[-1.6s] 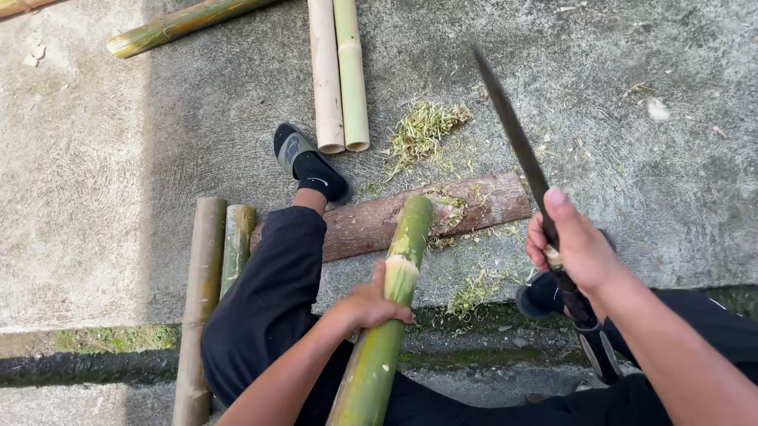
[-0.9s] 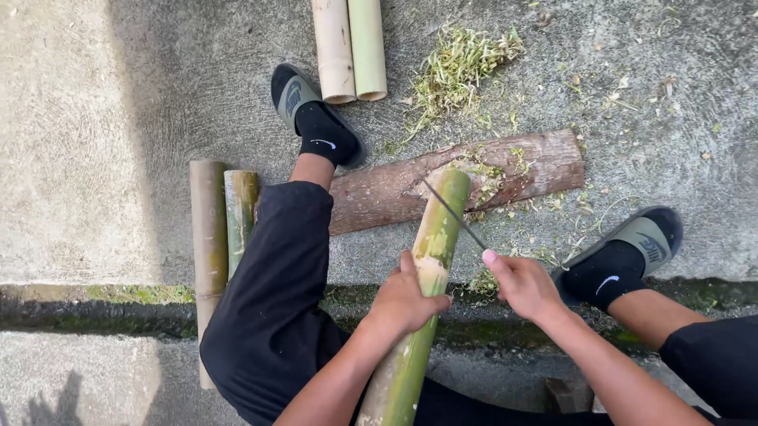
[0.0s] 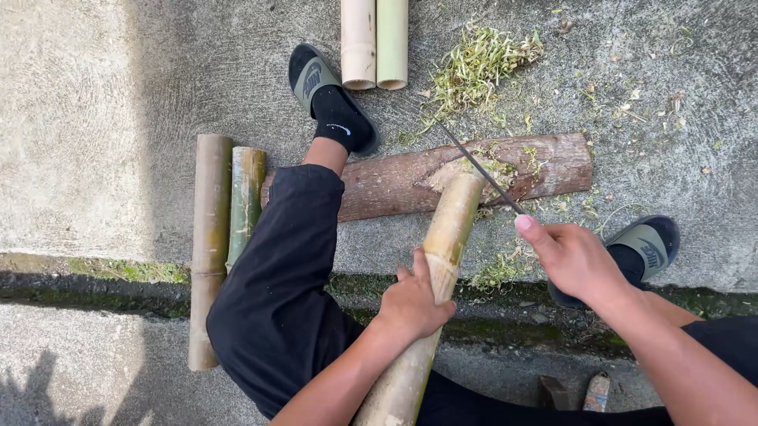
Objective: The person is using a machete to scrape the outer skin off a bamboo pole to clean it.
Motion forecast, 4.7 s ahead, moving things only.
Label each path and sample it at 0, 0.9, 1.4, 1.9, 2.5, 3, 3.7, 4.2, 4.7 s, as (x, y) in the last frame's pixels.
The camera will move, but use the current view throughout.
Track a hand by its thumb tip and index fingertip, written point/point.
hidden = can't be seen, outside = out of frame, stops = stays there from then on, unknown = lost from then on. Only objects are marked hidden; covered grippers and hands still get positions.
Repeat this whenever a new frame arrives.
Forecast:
black-handled machete: (529, 222) (525, 243) (527, 258) (525, 259) (524, 252) (521, 249) (518, 242) (518, 235) (515, 224)
long green and tan bamboo pole: (417, 325) (425, 289) stops
left hand: (453, 311)/(407, 247) (444, 193)/(431, 184) (465, 191)/(459, 185) (463, 191)/(450, 185) (459, 187)/(443, 182) (458, 185)/(442, 183) (458, 179)/(439, 175) (459, 172)/(439, 167) (459, 161)/(446, 160)
right hand: (521, 224)/(548, 265) (458, 250)/(509, 264) (478, 258)/(525, 273) (482, 265)/(530, 279) (483, 261)/(533, 274) (481, 257)/(530, 268) (479, 251)/(526, 260) (480, 244)/(525, 255) (478, 233)/(521, 242)

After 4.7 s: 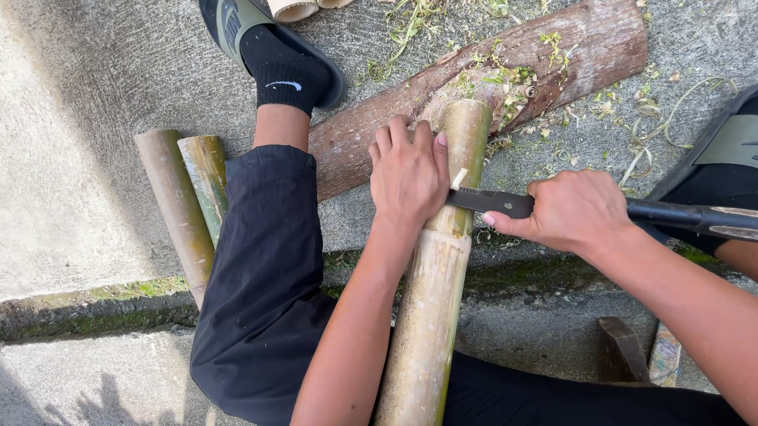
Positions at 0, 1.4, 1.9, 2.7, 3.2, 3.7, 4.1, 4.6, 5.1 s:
black-handled machete: (535, 207) (546, 171) (546, 142) (544, 256) (536, 263) (539, 268) (532, 260) (530, 257) (531, 251)
left hand: (442, 135)/(426, 130) (467, 103)/(449, 111) (476, 68)/(457, 75) (461, 184)/(434, 206) (486, 186)/(452, 212) (478, 191)/(449, 215) (479, 190)/(452, 218) (484, 188)/(454, 216) (482, 181)/(453, 210)
right hand: (486, 225)/(550, 217) (496, 187)/(564, 189) (499, 150)/(561, 157) (484, 257)/(533, 260) (479, 266)/(521, 274) (472, 273)/(514, 279) (473, 267)/(518, 281) (474, 267)/(519, 278) (474, 258)/(518, 269)

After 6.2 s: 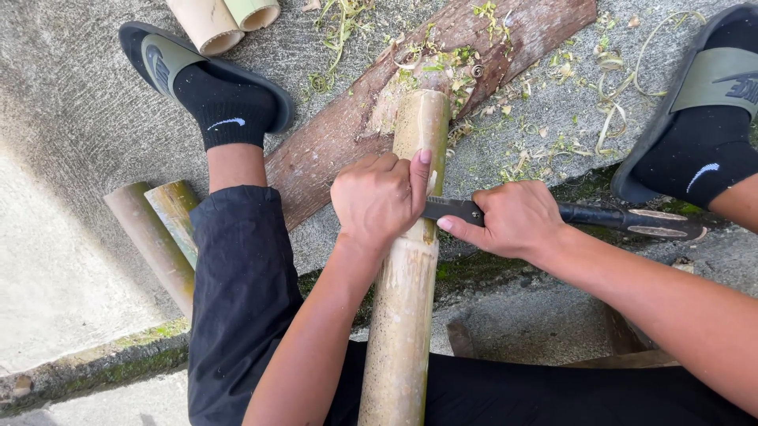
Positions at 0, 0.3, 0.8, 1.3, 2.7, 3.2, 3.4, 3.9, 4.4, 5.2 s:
black-handled machete: (491, 212) (491, 204) (490, 192) (489, 187) (491, 128) (486, 112) (492, 144) (506, 238) (519, 211) (518, 206)
left hand: (425, 151)/(407, 184) (424, 140)/(406, 175) (426, 125)/(407, 161) (424, 117)/(406, 153) (439, 31)/(405, 81) (443, 15)/(408, 57) (450, 49)/(411, 91) (418, 173)/(399, 204) (433, 127)/(425, 149) (441, 125)/(423, 102)
right hand: (443, 228)/(495, 226) (443, 218)/(493, 219) (442, 205)/(493, 208) (441, 199)/(491, 203) (439, 128)/(490, 149) (437, 105)/(486, 132) (446, 138)/(491, 162) (453, 254)/(501, 249) (459, 218)/(515, 228) (464, 218)/(516, 226)

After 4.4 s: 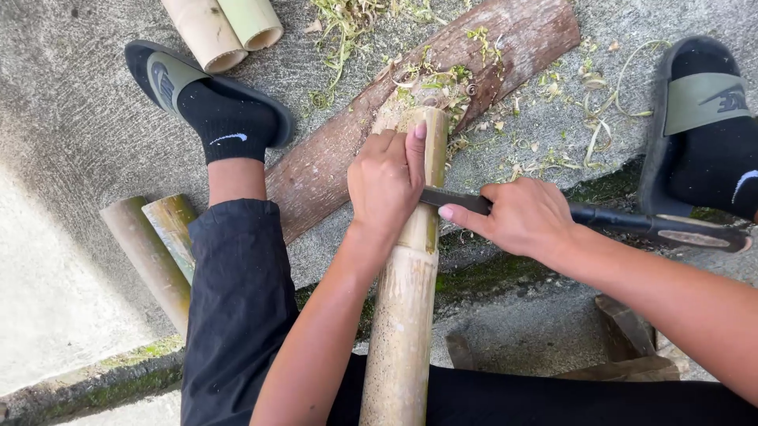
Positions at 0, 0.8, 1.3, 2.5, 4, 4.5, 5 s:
black-handled machete: (503, 207) (503, 204) (500, 192) (503, 178) (497, 173) (510, 189) (515, 180)
left hand: (420, 128)/(413, 150) (427, 127)/(410, 107) (425, 109)/(407, 91) (421, 94)/(408, 86) (423, 89)/(407, 63) (425, 145)/(407, 128) (408, 129)/(393, 110)
right hand: (447, 217)/(501, 227) (452, 217)/(502, 225) (450, 204)/(499, 216) (449, 191)/(504, 203) (435, 180)/(494, 201) (459, 215)/(522, 210) (465, 209)/(531, 202)

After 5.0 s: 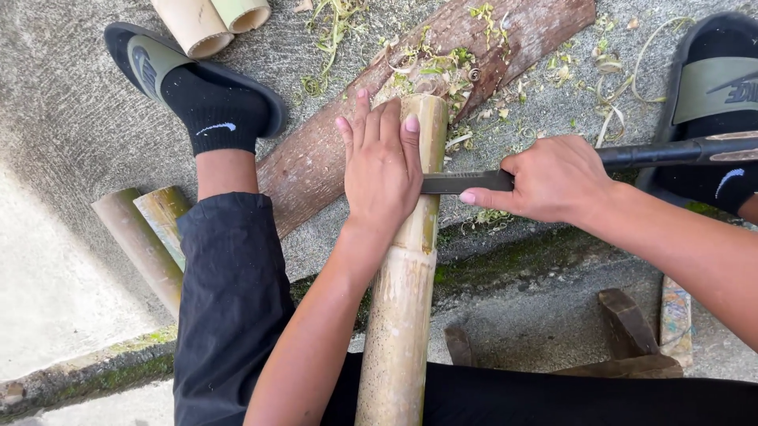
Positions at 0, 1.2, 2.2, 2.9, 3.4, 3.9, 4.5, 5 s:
black-handled machete: (521, 178) (524, 110) hidden (519, 204) (509, 191) (500, 184) (501, 162) (501, 146)
long green and tan bamboo pole: (402, 296) (402, 296) (395, 298) (403, 314) (412, 319) (412, 309) stops
left hand: (410, 120)/(395, 99) (445, 95)/(400, 62) (419, 201)/(371, 175) (442, 232)/(402, 215) (447, 274)/(381, 270) (394, 149)/(382, 130) (392, 124)/(379, 106) (392, 110)/(381, 92)
right hand: (467, 206)/(537, 199) (463, 128)/(525, 137) unknown

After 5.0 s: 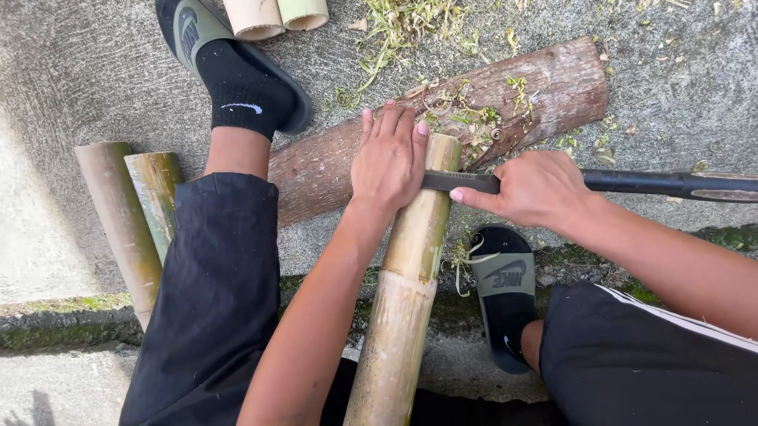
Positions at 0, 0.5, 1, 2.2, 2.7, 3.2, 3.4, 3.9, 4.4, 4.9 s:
black-handled machete: (509, 183) (509, 172) (509, 158) (505, 239) (505, 238) (506, 221) (506, 207) (504, 193) (505, 181) (505, 164)
left hand: (422, 126)/(411, 109) (425, 112)/(412, 97) (427, 101)/(414, 88) (414, 179)/(397, 151) (425, 176)/(403, 147) (429, 154)/(408, 129) (431, 138)/(409, 119) (436, 124)/(411, 106) (438, 111)/(413, 96) (438, 97)/(413, 85)
right hand: (456, 202)/(522, 206) (457, 190)/(521, 193) (457, 176)/(516, 178) (453, 257)/(503, 254) (455, 255)/(504, 253) (456, 236)/(509, 240) (456, 222)/(514, 229) (458, 208)/(510, 212) (459, 196)/(514, 201) (459, 182)/(513, 184)

